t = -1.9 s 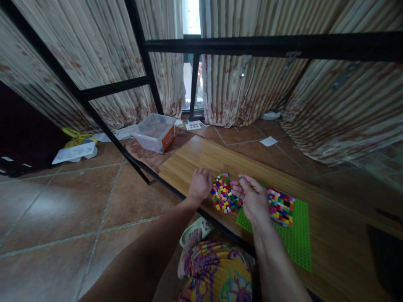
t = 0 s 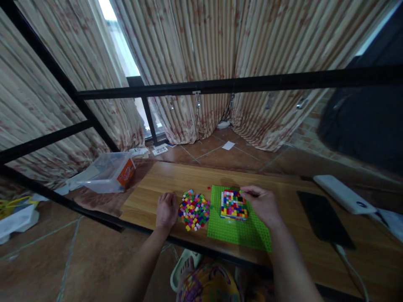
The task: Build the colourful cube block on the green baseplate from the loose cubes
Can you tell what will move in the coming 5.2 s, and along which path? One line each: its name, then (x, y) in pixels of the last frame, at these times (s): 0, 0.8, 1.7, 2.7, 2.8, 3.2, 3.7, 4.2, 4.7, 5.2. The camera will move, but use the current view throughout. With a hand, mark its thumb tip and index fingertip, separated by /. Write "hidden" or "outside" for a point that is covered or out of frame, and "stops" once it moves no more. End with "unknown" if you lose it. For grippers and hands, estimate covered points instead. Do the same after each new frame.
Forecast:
lime green cube: (233, 184) (240, 185) hidden (246, 191) (243, 189) (220, 194) hidden hidden hidden hidden
left hand: (174, 196)/(177, 202) (174, 196)/(177, 203) (175, 197)/(179, 202) (173, 196)/(177, 201) (173, 196)/(178, 200) (172, 194)/(176, 197) (218, 192)/(218, 187) (221, 193)/(218, 186) (224, 198)/(217, 187) (225, 197)/(218, 187)
right hand: (240, 192)/(239, 190) (240, 188)/(236, 182) (257, 181)/(256, 181) (243, 194)/(247, 189) (240, 190)/(241, 187) (219, 194)/(217, 192) (223, 193)/(222, 192) (226, 190)/(225, 187) (225, 190)/(222, 188) (225, 191)/(219, 188)

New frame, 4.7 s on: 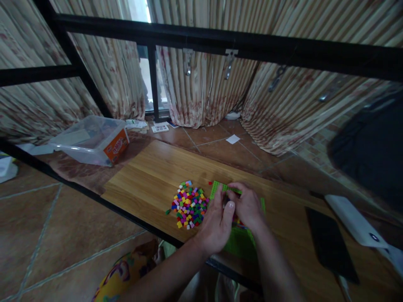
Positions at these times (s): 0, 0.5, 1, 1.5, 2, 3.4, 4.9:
left hand: (231, 203)/(222, 185) (233, 202)/(223, 186) (232, 203)/(224, 186) (230, 199)/(222, 186) (223, 194)/(224, 187) (230, 194)/(232, 192) (226, 197)/(233, 198)
right hand: (230, 191)/(227, 187) (230, 192)/(223, 187) (228, 193)/(220, 187) (254, 186)/(251, 184) (251, 186)/(249, 185) (248, 189)/(242, 191) (249, 187)/(242, 190)

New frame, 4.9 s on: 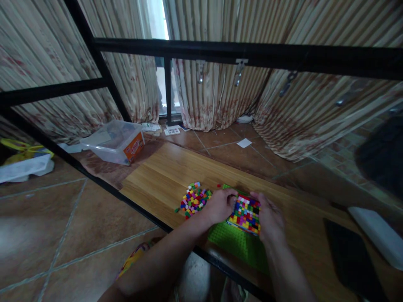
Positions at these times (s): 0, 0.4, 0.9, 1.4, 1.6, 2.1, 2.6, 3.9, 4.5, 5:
light blue cube: hidden hidden hidden hidden hidden hidden hidden (199, 184) (205, 177) (204, 177)
left hand: (234, 199)/(241, 200) (212, 188)/(218, 183) (201, 191)/(205, 194) (226, 199)/(230, 199) (232, 201)/(235, 202) (234, 201)/(236, 199) (236, 202)/(234, 197) (195, 184)/(197, 186) (205, 180)/(208, 180) (205, 179)/(207, 181)

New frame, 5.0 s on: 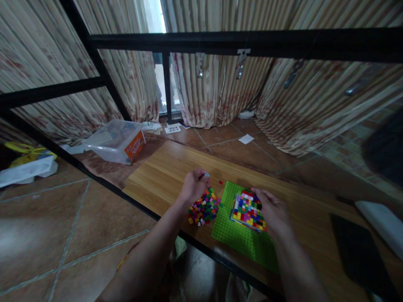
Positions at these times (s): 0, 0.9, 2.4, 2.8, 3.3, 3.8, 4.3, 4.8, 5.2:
light blue cube: (207, 175) hidden hidden hidden hidden hidden (235, 200) (234, 197) hidden
pile of loose colourful cubes: (204, 207) (204, 207) (194, 200) (188, 196) (196, 193) (189, 194) (197, 193) stops
left hand: (207, 177)/(209, 179) (202, 185)/(205, 186) (224, 200)/(226, 197) (217, 186)/(218, 183) (220, 212)/(221, 207) (221, 192)/(223, 189) (233, 201)/(238, 199) (233, 200)/(235, 201) (231, 204)/(236, 205)

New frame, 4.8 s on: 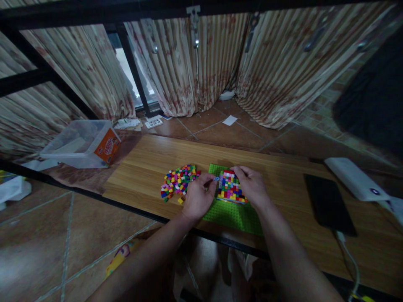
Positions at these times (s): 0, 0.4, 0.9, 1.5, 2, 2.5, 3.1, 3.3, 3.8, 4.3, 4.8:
yellow cube: (180, 201) (180, 201) (180, 201) (180, 201) (180, 201) (180, 201) (180, 201) (180, 201) (195, 192) (213, 180) (220, 179)
left hand: (215, 182)/(218, 182) (215, 186)/(219, 186) (215, 183)/(219, 186) (218, 183)/(219, 182) (227, 184)/(221, 181) (229, 184)/(220, 180) (164, 152)/(165, 159) (162, 155)/(162, 159) (169, 157)/(168, 161) (208, 181)/(209, 178) (222, 180)/(221, 180)
right hand: (234, 167)/(228, 172) (234, 167)/(228, 172) (234, 167)/(229, 174) (234, 168)/(228, 173) (235, 168)/(229, 172) (235, 167)/(229, 171) (199, 197)/(195, 194) (183, 207)/(181, 205) (182, 201)/(179, 200) (214, 183)/(212, 181) (219, 183)/(220, 184)

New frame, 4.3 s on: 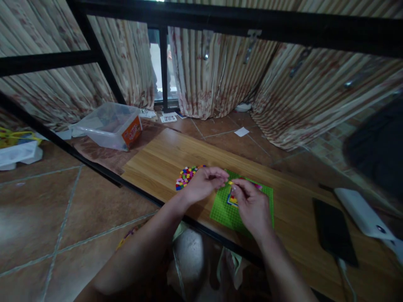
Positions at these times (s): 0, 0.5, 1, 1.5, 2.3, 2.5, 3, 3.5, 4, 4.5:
left hand: (229, 183)/(229, 180) (243, 184)/(240, 184) (234, 192)/(232, 190) (239, 193)/(236, 191) (236, 192)/(233, 192) (236, 191)/(233, 195) (184, 176)/(191, 174) (189, 175)/(190, 175) (189, 175)/(190, 174) (193, 176)/(199, 173)
right hand: (233, 186)/(229, 184) (238, 186)/(236, 188) (254, 183)/(249, 183) (256, 183)/(250, 184) (261, 178)/(258, 179) (263, 179)/(260, 181) (263, 180)/(261, 180) (262, 180)/(260, 178) (261, 181)/(259, 179) (258, 181)/(256, 180)

